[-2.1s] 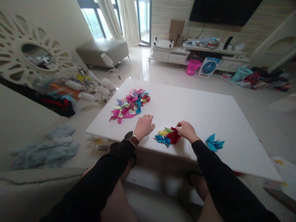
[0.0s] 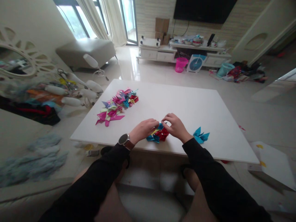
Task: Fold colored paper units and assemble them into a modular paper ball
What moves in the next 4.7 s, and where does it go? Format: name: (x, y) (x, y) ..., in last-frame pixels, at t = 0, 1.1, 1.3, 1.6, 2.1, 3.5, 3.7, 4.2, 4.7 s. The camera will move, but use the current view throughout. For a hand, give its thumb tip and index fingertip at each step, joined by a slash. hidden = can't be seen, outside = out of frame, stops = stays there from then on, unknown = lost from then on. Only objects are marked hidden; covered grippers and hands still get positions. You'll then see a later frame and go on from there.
blue folded paper unit: (160, 126) (150, 125) stops
magenta folded paper unit: hidden hidden hidden hidden hidden hidden (150, 114) (153, 118) (159, 118)
left hand: (155, 128)/(157, 130) (145, 129)/(150, 127) (147, 130)/(150, 130) stops
right hand: (163, 122)/(162, 124) (163, 124)/(161, 124) (163, 124)/(161, 125) (163, 125)/(161, 126) (163, 126)/(161, 126) (164, 123)/(162, 123) (159, 124)/(159, 121) (158, 123)/(156, 124) (164, 120)/(161, 121)

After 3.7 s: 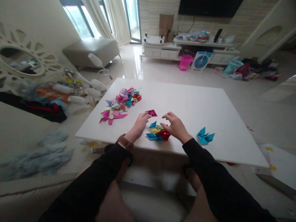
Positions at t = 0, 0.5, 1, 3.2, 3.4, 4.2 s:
magenta folded paper unit: (152, 113) (155, 117) (162, 117) (159, 122) stops
small pink origami flower: (105, 115) (105, 115) (105, 115) hidden (114, 110) (164, 124)
left hand: (150, 115)/(151, 113) (151, 117)/(155, 118) (147, 117)/(148, 115) unknown
right hand: (162, 123)/(162, 120) (160, 122)/(158, 123) (167, 119)/(164, 120) (170, 124)/(169, 125) (172, 122)/(171, 123) (169, 124)/(166, 122)

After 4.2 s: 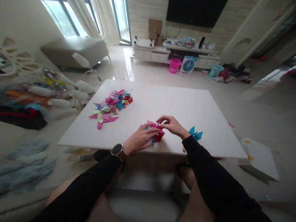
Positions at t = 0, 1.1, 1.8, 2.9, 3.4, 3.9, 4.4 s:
small pink origami flower: (155, 126) (152, 124) (151, 123) (198, 128) stops
left hand: (152, 140)/(163, 134) (151, 125)/(149, 125) (147, 125)/(149, 125) (151, 125)/(153, 126) (149, 124)/(151, 125) (137, 153)/(134, 152) (104, 195)/(108, 177)
right hand: (160, 125)/(157, 124) (154, 126)/(155, 119) (156, 124)/(155, 124) (201, 128)/(200, 128) (205, 125)/(205, 124) (218, 163)/(217, 161) (217, 184)/(212, 174)

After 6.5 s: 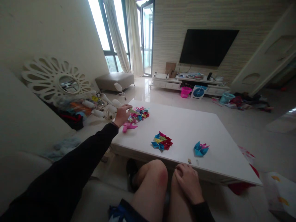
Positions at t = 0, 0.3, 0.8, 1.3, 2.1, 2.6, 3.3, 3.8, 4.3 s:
light green paper pinwheel: (131, 113) (155, 122) (178, 130) (170, 125) (178, 132) (177, 130) stops
left hand: (130, 111)/(134, 108) (152, 117)/(154, 114) (168, 124)/(165, 122) (165, 119)/(162, 117) (171, 123)/(169, 123) (176, 129)/(175, 128) stops
right hand: (178, 170)/(176, 170) (174, 159)/(175, 153) (191, 127)/(180, 129) (174, 123)/(174, 125) (178, 129)/(179, 129) (177, 127)/(178, 128) (176, 130)/(176, 127) stops

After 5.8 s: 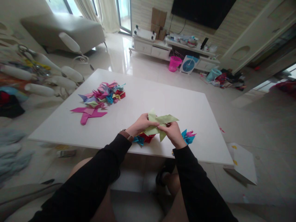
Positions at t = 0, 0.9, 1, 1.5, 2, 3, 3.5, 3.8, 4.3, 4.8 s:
light green paper pinwheel: (160, 124) (160, 124) (161, 123) (171, 119) (172, 118) stops
left hand: (161, 125)/(159, 120) (161, 124)/(159, 120) (162, 123)/(159, 119) (156, 122)/(155, 117) (154, 115)/(152, 114) (154, 116)/(154, 116) (155, 116)/(153, 116) (155, 114)/(152, 116) (154, 114)/(152, 115) (148, 113)/(148, 114)
right hand: (157, 126)/(157, 119) (157, 125)/(158, 119) (157, 124)/(159, 119) (167, 120)/(169, 117) (169, 119)/(173, 117) (170, 118)/(174, 116) stops

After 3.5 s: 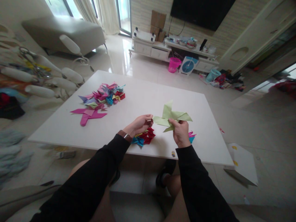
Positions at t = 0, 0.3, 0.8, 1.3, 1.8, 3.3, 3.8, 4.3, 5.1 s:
light green paper pinwheel: (172, 118) (172, 118) (172, 118) (173, 118) (169, 119) (186, 103) (175, 105) (160, 107) (160, 107)
left hand: (155, 117)/(152, 117) (155, 115)/(152, 117) (154, 115)/(151, 116) (148, 114)/(148, 115) (160, 122)/(160, 119) (148, 110)/(151, 111) (144, 112)/(146, 113) (127, 105)/(130, 108) (87, 96)/(87, 94)
right hand: (169, 119)/(173, 117) (170, 118)/(174, 116) (170, 119)/(174, 117) (170, 118)/(175, 117) (167, 120)/(170, 117) (189, 100)/(190, 102) unknown

